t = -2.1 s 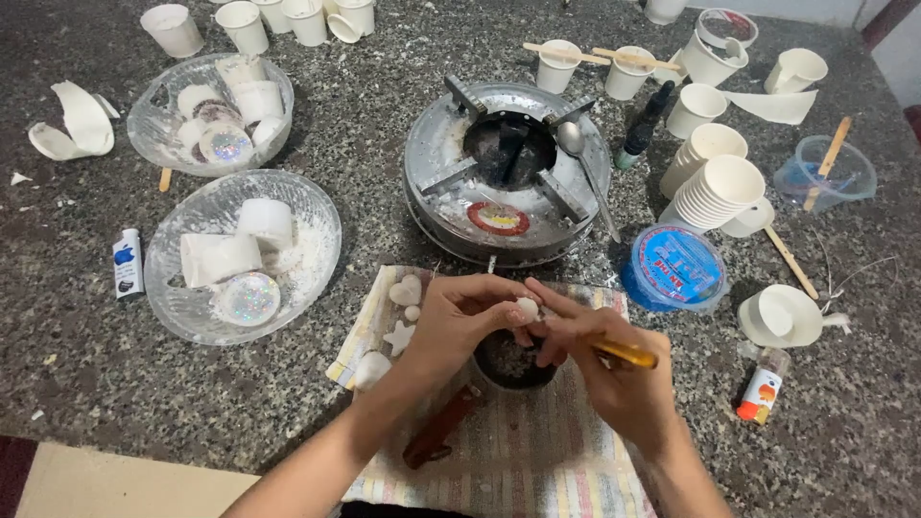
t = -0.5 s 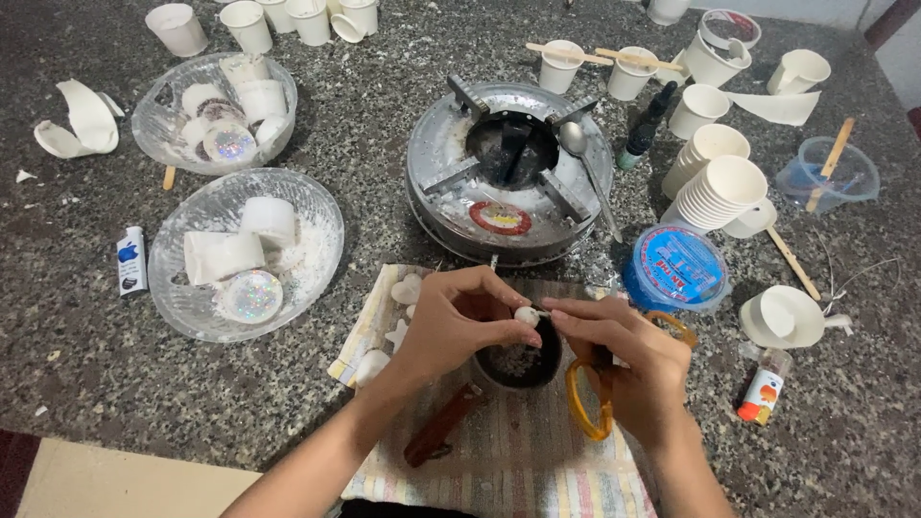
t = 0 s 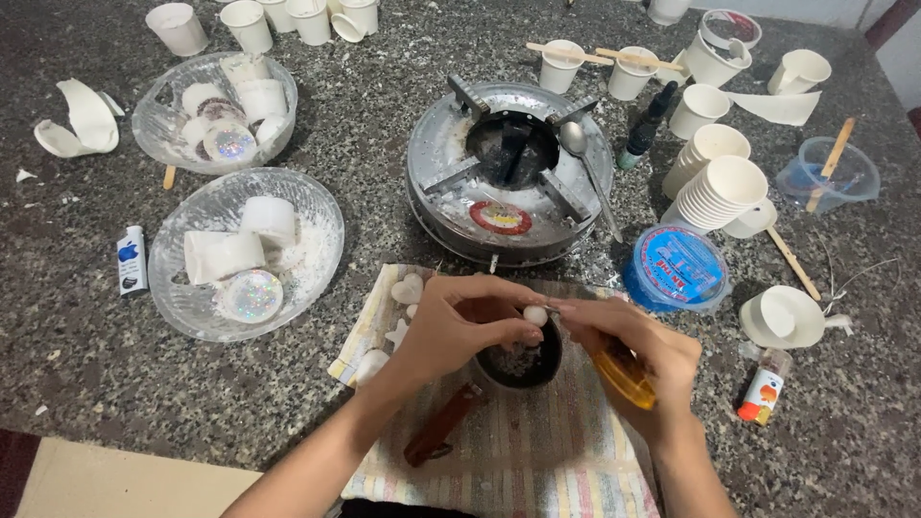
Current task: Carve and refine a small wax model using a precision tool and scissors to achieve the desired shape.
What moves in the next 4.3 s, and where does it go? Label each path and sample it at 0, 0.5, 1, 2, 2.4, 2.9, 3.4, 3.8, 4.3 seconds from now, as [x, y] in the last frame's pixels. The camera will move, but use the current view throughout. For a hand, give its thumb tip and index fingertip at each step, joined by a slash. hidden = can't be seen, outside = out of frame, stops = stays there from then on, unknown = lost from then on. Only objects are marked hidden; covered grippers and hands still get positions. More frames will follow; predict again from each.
right hand: [570, 328]/[569, 317] [558, 344]/[550, 333] [570, 321]/[559, 316] [577, 333]/[557, 323] [570, 337]/[546, 333] [572, 334]/[551, 346] [580, 326]/[559, 326] [572, 336]/[552, 335] [574, 332]/[556, 326]

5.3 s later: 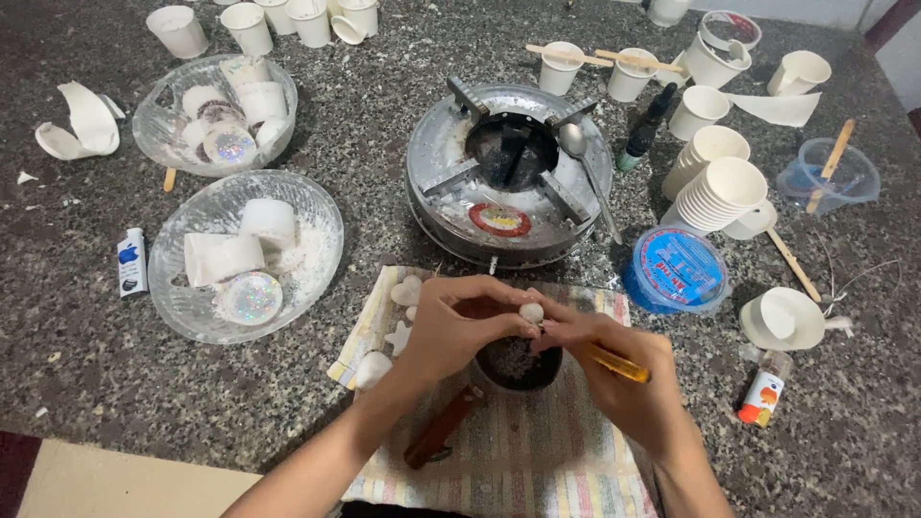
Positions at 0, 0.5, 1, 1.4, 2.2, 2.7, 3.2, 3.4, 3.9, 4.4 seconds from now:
scissors with amber handles: [599, 354] [604, 354] [618, 351] [605, 351] [597, 353] [591, 355] [586, 357] [591, 342] [618, 343] [605, 351]
left hand: [532, 322]/[533, 303] [543, 341]/[541, 307] [541, 330]/[539, 315] [538, 323]/[536, 311] [540, 326]/[539, 319] [536, 324]/[537, 307] [542, 331]/[539, 312] [545, 332]/[536, 311] [543, 325]/[544, 305] [538, 321]/[540, 297]
right hand: [560, 341]/[544, 338] [562, 333]/[554, 325] [568, 329]/[553, 323] [572, 331]/[547, 335] [571, 332]/[545, 330] [567, 337]/[541, 332] [571, 348]/[544, 332] [578, 337]/[547, 323] [587, 323]/[567, 326] [575, 335]/[552, 327]

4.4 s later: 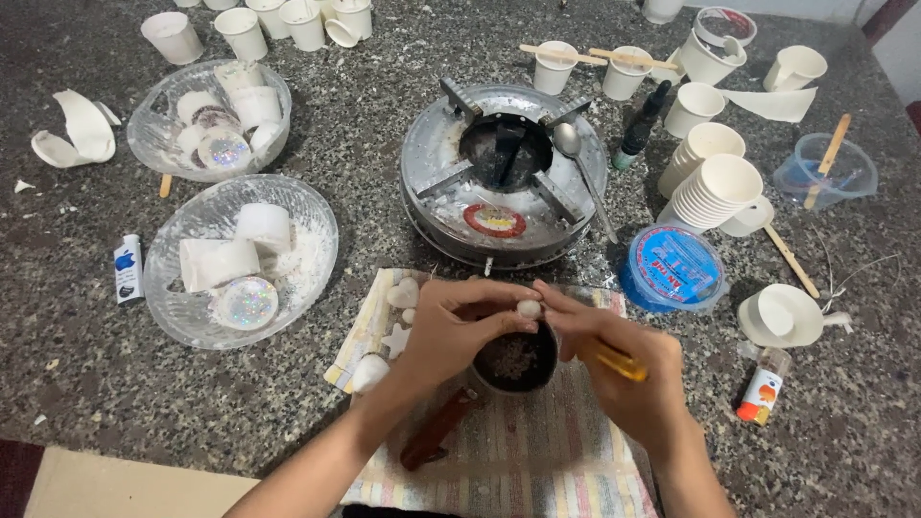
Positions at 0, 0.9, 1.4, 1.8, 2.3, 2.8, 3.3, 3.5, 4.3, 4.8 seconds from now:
scissors with amber handles: [599, 350] [612, 340] [590, 352] [591, 345] [594, 348] [606, 323] [608, 328] [610, 328] [598, 337] [607, 334]
left hand: [532, 321]/[533, 297] [541, 333]/[536, 306] [540, 324]/[534, 314] [543, 327]/[534, 317] [538, 323]/[532, 311] [533, 321]/[546, 291] [538, 327]/[550, 305] [536, 325]/[544, 301] [522, 309]/[540, 287] [528, 313]/[543, 284]
right hand: [569, 334]/[546, 327] [578, 324]/[559, 324] [568, 333]/[538, 321] [564, 330]/[540, 324] [566, 340]/[540, 336] [566, 322]/[559, 312] [563, 321]/[556, 322] [568, 319]/[555, 318] [561, 325]/[547, 328] [564, 323]/[551, 320]

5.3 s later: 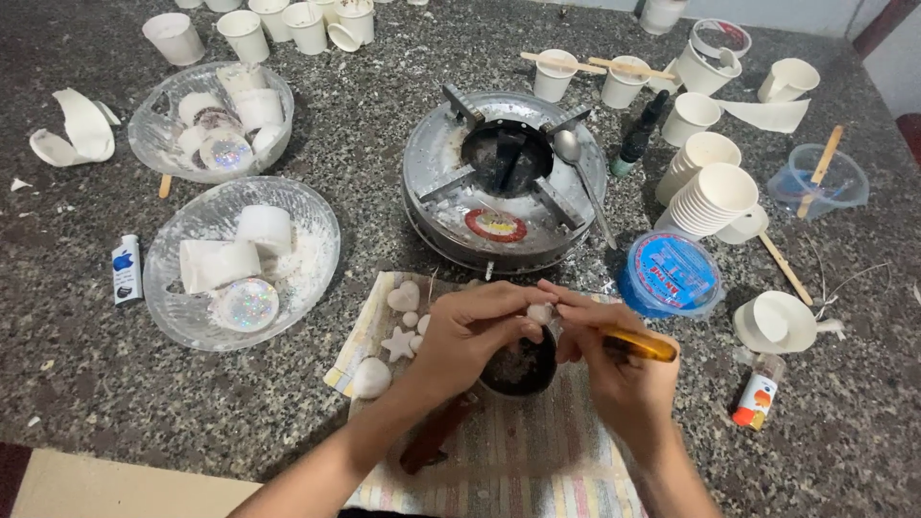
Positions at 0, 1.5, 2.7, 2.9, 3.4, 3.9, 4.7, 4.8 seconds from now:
scissors with amber handles: [616, 338] [606, 337] [597, 347] [595, 351] [601, 344] [602, 345] [613, 331] [611, 330]
left hand: [538, 322]/[551, 298] [532, 312]/[542, 292] [527, 308]/[541, 295] [525, 308]/[534, 296] [536, 320]/[543, 302] [535, 317]/[540, 303] [538, 327]/[547, 293] [541, 327]/[549, 292]

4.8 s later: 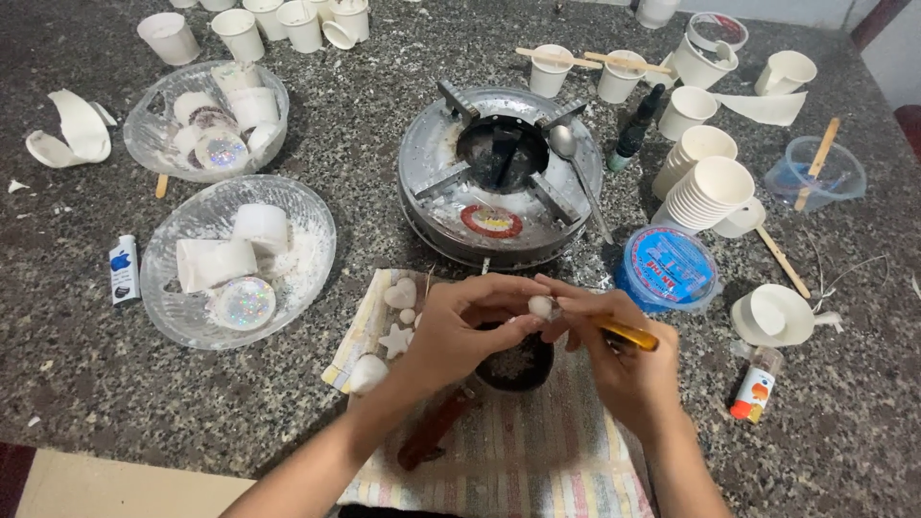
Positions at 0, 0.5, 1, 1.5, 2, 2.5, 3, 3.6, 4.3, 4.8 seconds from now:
scissors with amber handles: [607, 327] [602, 323] [588, 330] [595, 343] [597, 354] [588, 356] [589, 351] [595, 340] stops
left hand: [537, 325]/[545, 290] [541, 314]/[551, 283] [537, 312]/[548, 283] [533, 307]/[546, 287] [532, 308]/[544, 289] [524, 304]/[540, 289] [531, 310]/[544, 290] [533, 312]/[547, 289] [535, 315]/[536, 301] [539, 324]/[535, 309]
right hand: [574, 312]/[562, 313] [574, 309]/[563, 309] [565, 314]/[555, 312] [568, 324]/[549, 321] [566, 326]/[552, 324] [567, 332]/[546, 331] [561, 331]/[551, 327] [568, 322]/[555, 322] stops

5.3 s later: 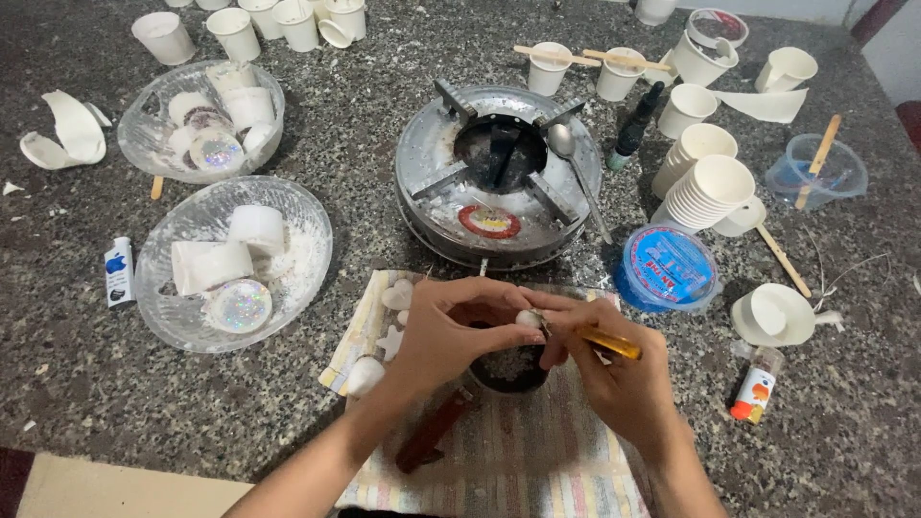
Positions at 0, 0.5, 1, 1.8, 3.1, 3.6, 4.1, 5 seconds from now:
left hand: [538, 331]/[530, 315] [534, 334]/[529, 316] [529, 331]/[520, 312] [529, 332]/[518, 314] [529, 326]/[527, 304] [529, 316]/[540, 294] [532, 317]/[544, 294] [536, 338]/[539, 313]
right hand: [562, 325]/[543, 328] [563, 342]/[535, 336] [561, 348]/[538, 335] [555, 346]/[537, 334] [569, 329]/[557, 354] [572, 319]/[559, 322] [567, 320]/[557, 318] [564, 328]/[550, 338]

